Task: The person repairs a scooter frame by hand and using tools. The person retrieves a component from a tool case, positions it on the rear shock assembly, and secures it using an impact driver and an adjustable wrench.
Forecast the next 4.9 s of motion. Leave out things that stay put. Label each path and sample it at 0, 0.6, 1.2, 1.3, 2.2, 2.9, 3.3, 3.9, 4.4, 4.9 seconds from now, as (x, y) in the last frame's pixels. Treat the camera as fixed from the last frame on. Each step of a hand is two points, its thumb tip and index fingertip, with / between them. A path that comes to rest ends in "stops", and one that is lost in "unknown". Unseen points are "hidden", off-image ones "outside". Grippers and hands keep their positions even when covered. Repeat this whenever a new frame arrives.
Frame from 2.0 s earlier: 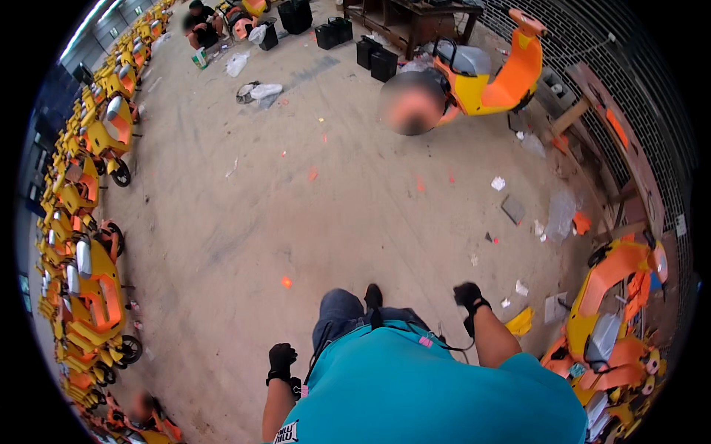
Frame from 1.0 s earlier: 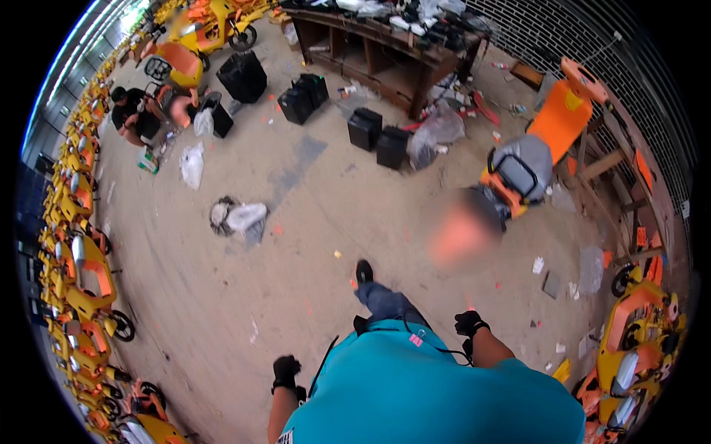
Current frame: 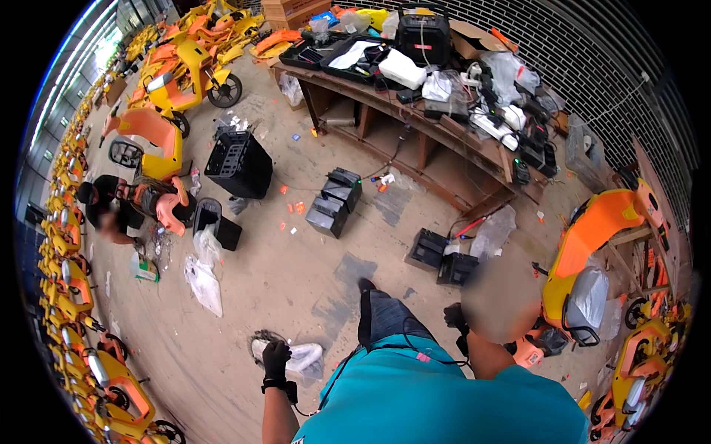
black smartphone: (312, 57) (312, 57) (312, 57) (312, 57) (350, 59) (336, 56) (333, 59) (333, 59) (333, 59) hidden
small metal socket bit: hidden hidden hidden hidden hidden hidden hidden (284, 53) (262, 112) (203, 280)
left hand: (278, 344)/(281, 346) (220, 247)/(223, 249) (272, 69)/(273, 69) (281, 69)/(283, 69) (298, 61)/(300, 61) (299, 68)/(305, 66) (303, 67)/(303, 67) (286, 48)/(292, 50) (259, 113)/(269, 118) (204, 266)/(205, 273)
right hand: (442, 305)/(443, 311) (370, 187)/(370, 192) (316, 67)/(322, 63) (313, 65)/(322, 57) (342, 66)/(362, 53) (332, 62)/(348, 49) (315, 92)/(331, 85) (285, 58)/(295, 57) (255, 112)/(266, 109) (194, 269)/(205, 280)

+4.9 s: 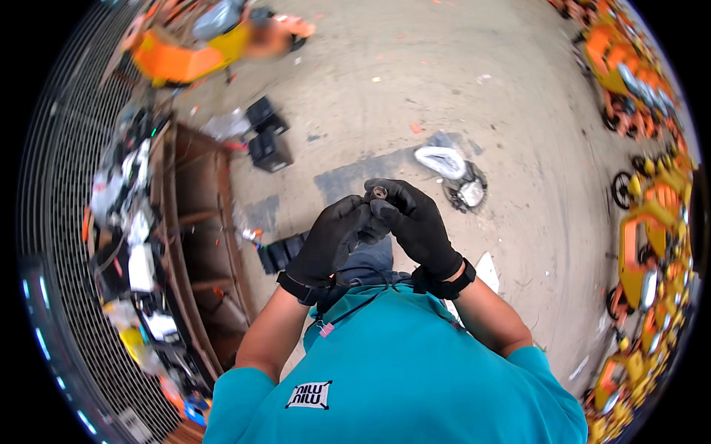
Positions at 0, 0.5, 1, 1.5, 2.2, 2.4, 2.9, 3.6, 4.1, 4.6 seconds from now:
small metal socket bit: (379, 193) (549, 173) (628, 222) (646, 251) (662, 293) (661, 323) (645, 367) (614, 420) outside outside
left hand: (364, 208)/(379, 208) (538, 172)/(539, 167) (626, 230)/(633, 219) (648, 255)/(652, 252) (662, 295)/(663, 296) (661, 324)/(663, 326) (645, 367)/(647, 369) (615, 420)/(614, 422) outside outside
right hand: (379, 212)/(373, 188) (549, 177)/(557, 158) (621, 228)/(637, 220) (641, 249)/(642, 247) (659, 297)/(659, 294) (659, 324)/(659, 321) (644, 368)/(643, 363) (612, 422)/(612, 421) outside outside

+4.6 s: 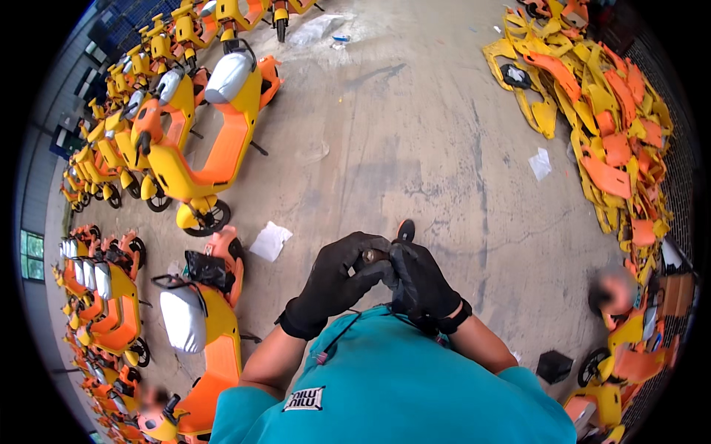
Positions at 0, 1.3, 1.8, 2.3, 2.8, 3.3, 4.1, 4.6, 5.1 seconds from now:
small metal socket bit: (372, 256) outside outside outside outside outside outside hidden hidden
left hand: (383, 270)/(386, 250) outside outside outside outside outside outside outside outside
right hand: (394, 250)/(384, 269) outside outside outside outside outside outside outside outside

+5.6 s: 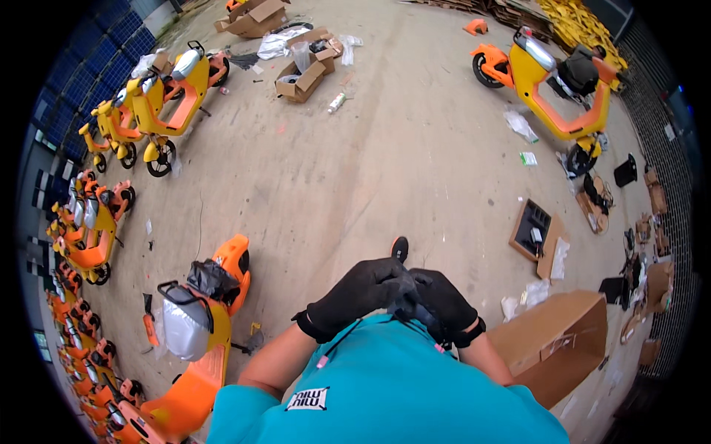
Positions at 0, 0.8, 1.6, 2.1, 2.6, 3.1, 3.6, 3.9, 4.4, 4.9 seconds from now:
small metal socket bit: hidden (403, 12) outside outside outside outside outside stops
left hand: (401, 288)/(408, 291) (406, 10)/(406, 8) outside outside outside outside outside outside outside outside
right hand: (407, 290)/(401, 296) (409, 12)/(404, 19) outside outside outside outside outside outside outside outside

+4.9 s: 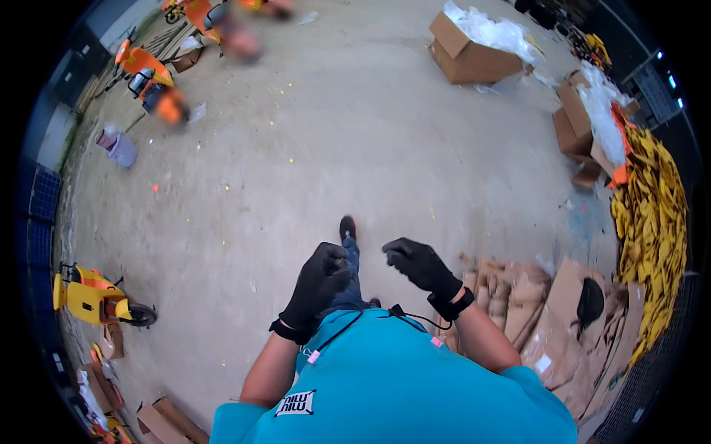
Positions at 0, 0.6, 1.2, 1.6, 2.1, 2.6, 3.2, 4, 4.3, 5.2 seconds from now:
small metal socket bit: (339, 261) (373, 43) hidden hidden hidden hidden outside hidden hidden hidden
left hand: (351, 272)/(347, 256) (374, 42)/(376, 40) outside outside outside outside outside outside outside outside
right hand: (393, 256)/(389, 251) (384, 46)/(380, 49) outside outside outside outside outside outside outside outside

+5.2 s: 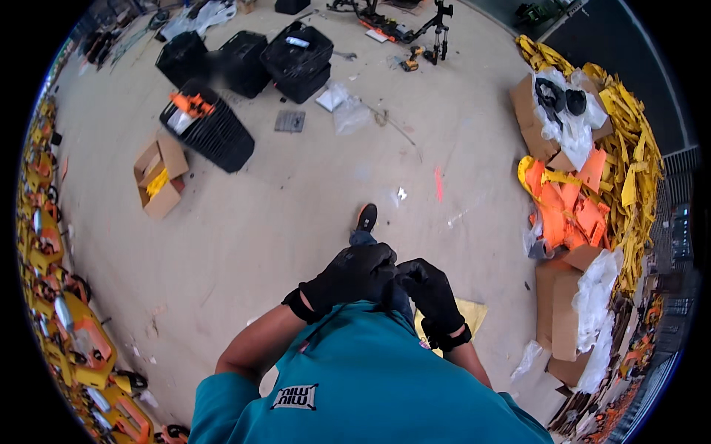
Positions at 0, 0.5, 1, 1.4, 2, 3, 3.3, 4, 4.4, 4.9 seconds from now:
left hand: (390, 270)/(389, 263) (415, 65)/(413, 64) outside outside outside outside outside outside outside (330, 7)/(334, 11)
right hand: (403, 280)/(400, 273) (421, 82)/(415, 81) (419, 10)/(417, 10) outside outside outside outside outside outside (327, 15)/(328, 16)

